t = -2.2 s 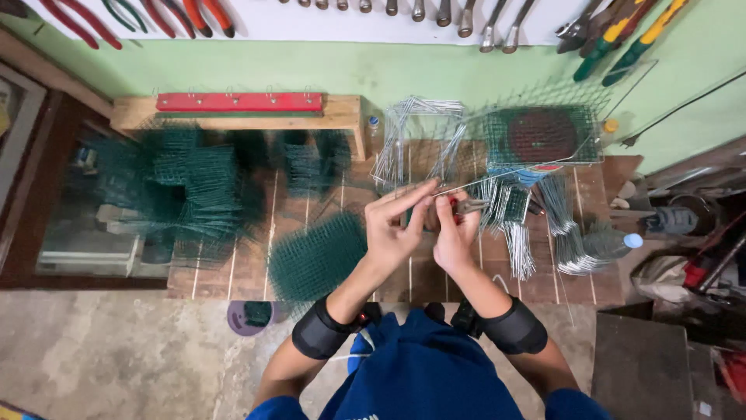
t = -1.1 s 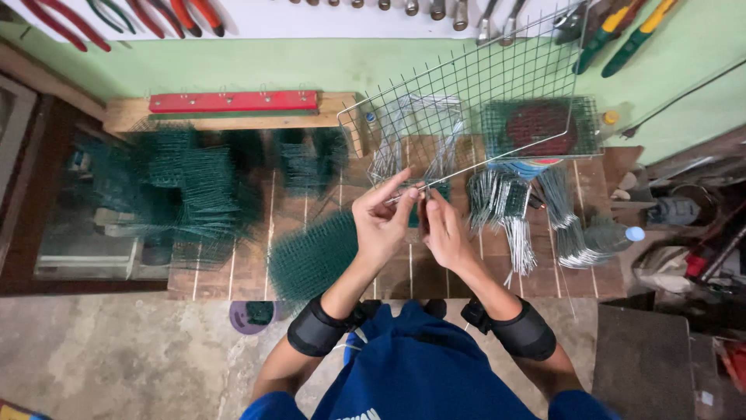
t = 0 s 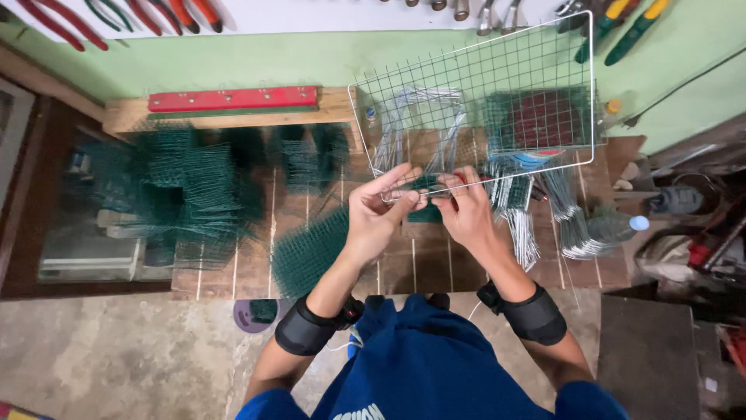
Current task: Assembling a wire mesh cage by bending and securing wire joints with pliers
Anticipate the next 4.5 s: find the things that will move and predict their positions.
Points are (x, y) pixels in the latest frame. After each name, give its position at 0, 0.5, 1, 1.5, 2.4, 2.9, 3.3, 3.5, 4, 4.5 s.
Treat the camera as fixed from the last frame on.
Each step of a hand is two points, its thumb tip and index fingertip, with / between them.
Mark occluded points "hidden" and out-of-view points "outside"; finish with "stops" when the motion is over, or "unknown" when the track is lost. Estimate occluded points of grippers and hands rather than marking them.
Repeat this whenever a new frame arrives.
green mesh panel with silver wire frame: (480, 111) (485, 112) (482, 113) (467, 92) (456, 103) (442, 101) (456, 121) (454, 124) (443, 159) (439, 182)
red-handled pliers: (449, 187) (451, 186) (450, 184) (440, 186) (429, 193) (479, 185) (492, 182) (494, 180) (491, 187) (495, 180)
left hand: (413, 195)/(410, 166) (415, 198)/(412, 166) (415, 200)/(412, 168) (418, 191)/(410, 165) (407, 186)/(403, 163) (397, 179)/(383, 150) (403, 191)/(394, 162) (391, 186)/(370, 155) (381, 174)/(374, 153) (385, 180)/(380, 139)
right hand: (433, 196)/(442, 176) (435, 197)/(441, 179) (430, 197)/(439, 179) (429, 189)/(435, 182) (423, 192)/(417, 192) (462, 182)/(462, 165) (478, 169)/(474, 159) (486, 166)/(476, 161) (485, 174)/(476, 175) (489, 171)/(476, 179)

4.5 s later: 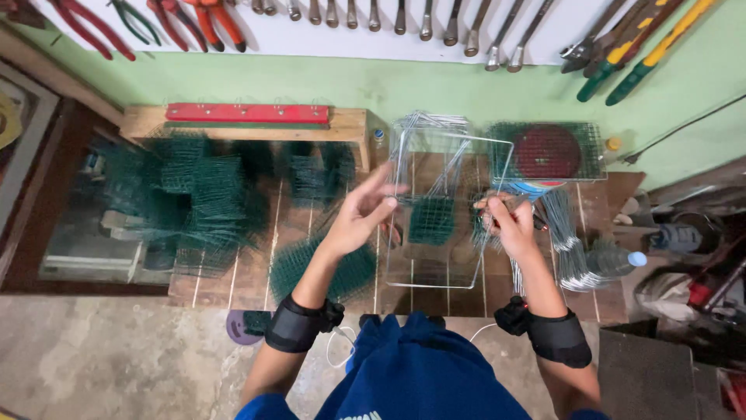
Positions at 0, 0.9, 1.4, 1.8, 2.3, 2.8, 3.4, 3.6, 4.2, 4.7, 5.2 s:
green mesh panel with silver wire frame: (444, 208) (395, 146) (406, 142) (407, 137) (396, 144) (391, 144) (389, 146) (392, 149) (373, 159) (382, 160) (393, 165)
red-handled pliers: (499, 209) (479, 204) (495, 199) (492, 202) (483, 210) (469, 214) (470, 214) (475, 217) (458, 220) (466, 220) (474, 220)
left hand: (392, 203)/(390, 163) (368, 187)/(365, 179) (396, 202)/(382, 165) (398, 199)/(381, 162) (415, 205)/(401, 166) (415, 205)/(397, 166) (419, 207)/(410, 180) (424, 210)/(415, 185) (419, 213)/(408, 191) (423, 215)/(413, 190) (434, 220)/(424, 197)
right hand: (493, 200)/(481, 207) (464, 206)/(463, 188) (488, 186)/(482, 192) (480, 193)/(481, 199) (468, 199)/(469, 200) (440, 211)/(466, 181) (433, 210)/(471, 176) (439, 212)/(491, 172) (435, 212)/(445, 192) (441, 213)/(450, 207) (451, 213)/(459, 216)

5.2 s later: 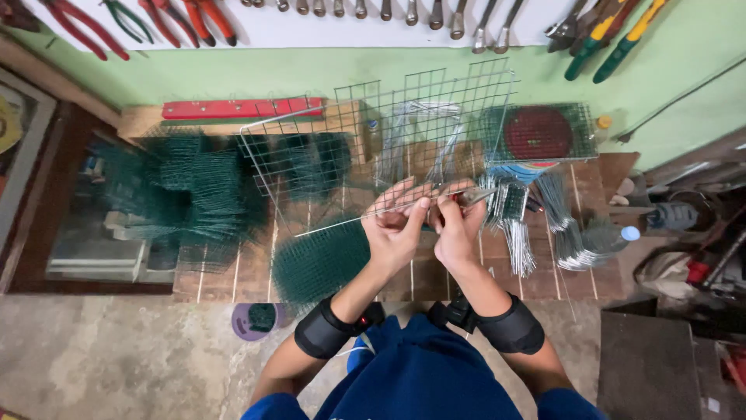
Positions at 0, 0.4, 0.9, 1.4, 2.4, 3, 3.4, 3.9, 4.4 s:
green mesh panel with silver wire frame: (380, 149) (392, 173) (402, 183) (379, 130) (398, 142) (414, 122) (418, 115) (424, 117) (428, 116)
red-handled pliers: (465, 201) (464, 199) (459, 194) (459, 192) (460, 192) (470, 194) (477, 191) (477, 195) (473, 202)
left hand: (424, 203)/(413, 180) (426, 205)/(420, 187) (424, 205)/(420, 191) (418, 190)/(404, 164) (418, 192)/(413, 170) (401, 181)/(389, 159) (399, 187)/(323, 167) (417, 190)/(400, 153) (415, 193)/(387, 152)
right hand: (442, 195)/(449, 197) (444, 195)/(444, 197) (441, 189)/(442, 195) (435, 196)/(436, 193) (442, 186)/(441, 190) (455, 181)/(455, 184) (461, 176)/(464, 178) (464, 180)/(463, 182) (461, 189)/(459, 186)

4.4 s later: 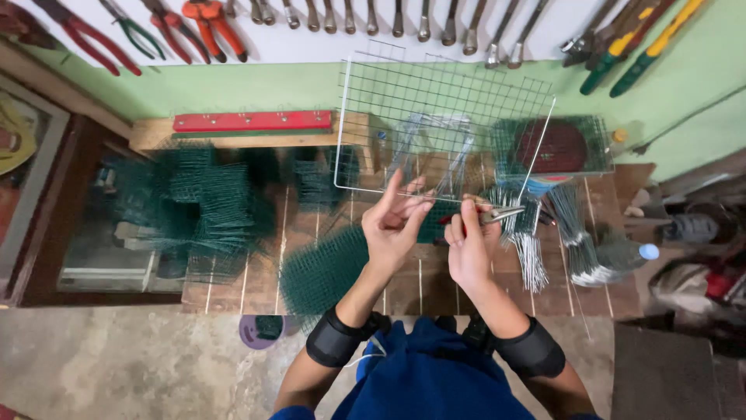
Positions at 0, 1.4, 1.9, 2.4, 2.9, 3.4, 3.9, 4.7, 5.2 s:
green mesh panel with silver wire frame: (437, 132) (439, 137) (428, 150) (427, 141) (434, 141) (433, 138) (428, 138) (443, 139) (445, 147)
red-handled pliers: (481, 217) (481, 225) (472, 225) (471, 222) (478, 224) (476, 223) (488, 210) (462, 199) (463, 196)
left hand: (424, 208)/(397, 167) (422, 205)/(387, 171) (414, 205)/(381, 183) (410, 202)/(379, 181) (419, 200)/(390, 177) (416, 203)/(391, 173) (415, 201)/(402, 170) (422, 202)/(412, 173) (420, 204)/(413, 175)
right hand: (469, 204)/(467, 201) (462, 210)/(465, 209) (452, 212)/(456, 214) (450, 211)/(453, 211) (456, 211)/(454, 212) (455, 213)/(456, 214) (467, 200)/(466, 200) (446, 211)/(453, 198) (440, 206)/(451, 190)

